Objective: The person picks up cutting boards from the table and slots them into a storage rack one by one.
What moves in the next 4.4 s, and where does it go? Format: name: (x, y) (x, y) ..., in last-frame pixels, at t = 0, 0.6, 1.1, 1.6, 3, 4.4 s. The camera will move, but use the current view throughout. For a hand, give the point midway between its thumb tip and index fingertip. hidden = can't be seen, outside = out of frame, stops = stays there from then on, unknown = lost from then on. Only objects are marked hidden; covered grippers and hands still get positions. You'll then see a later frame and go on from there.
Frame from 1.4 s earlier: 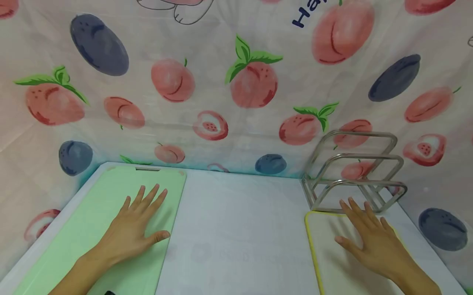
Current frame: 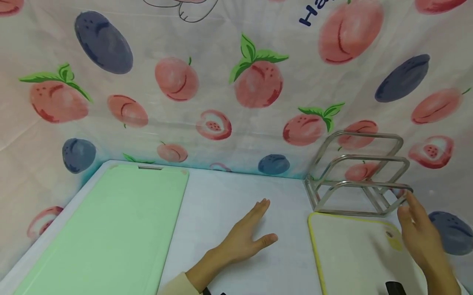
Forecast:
left hand: (272, 219) (300, 214) (312, 209) (316, 214) (326, 213) (321, 212)
right hand: (406, 199) (411, 200) (403, 204) (404, 206) (401, 205) (397, 204)

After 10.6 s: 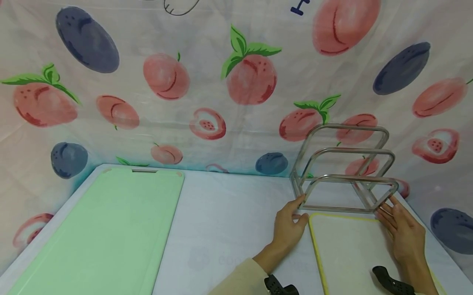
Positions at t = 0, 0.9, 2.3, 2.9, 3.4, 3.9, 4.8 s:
left hand: (306, 204) (304, 203) (301, 202) (300, 202) stops

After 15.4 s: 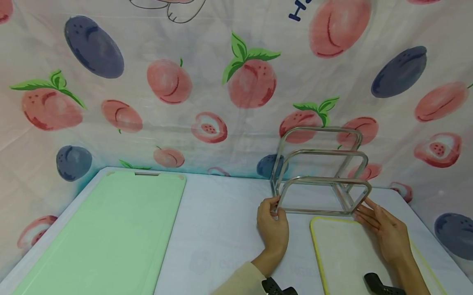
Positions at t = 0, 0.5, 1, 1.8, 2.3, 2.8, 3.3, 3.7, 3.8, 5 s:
metal wire cutting board rack: (320, 170) (319, 171) (318, 171) (319, 171) (316, 171) (315, 170) (314, 170) stops
left hand: (281, 202) (279, 202) (280, 203) (280, 208) (272, 209) (271, 210) (270, 208) (268, 207) stops
right hand: (370, 204) (370, 204) (370, 204) (370, 204) (366, 205) (365, 205) (364, 204) stops

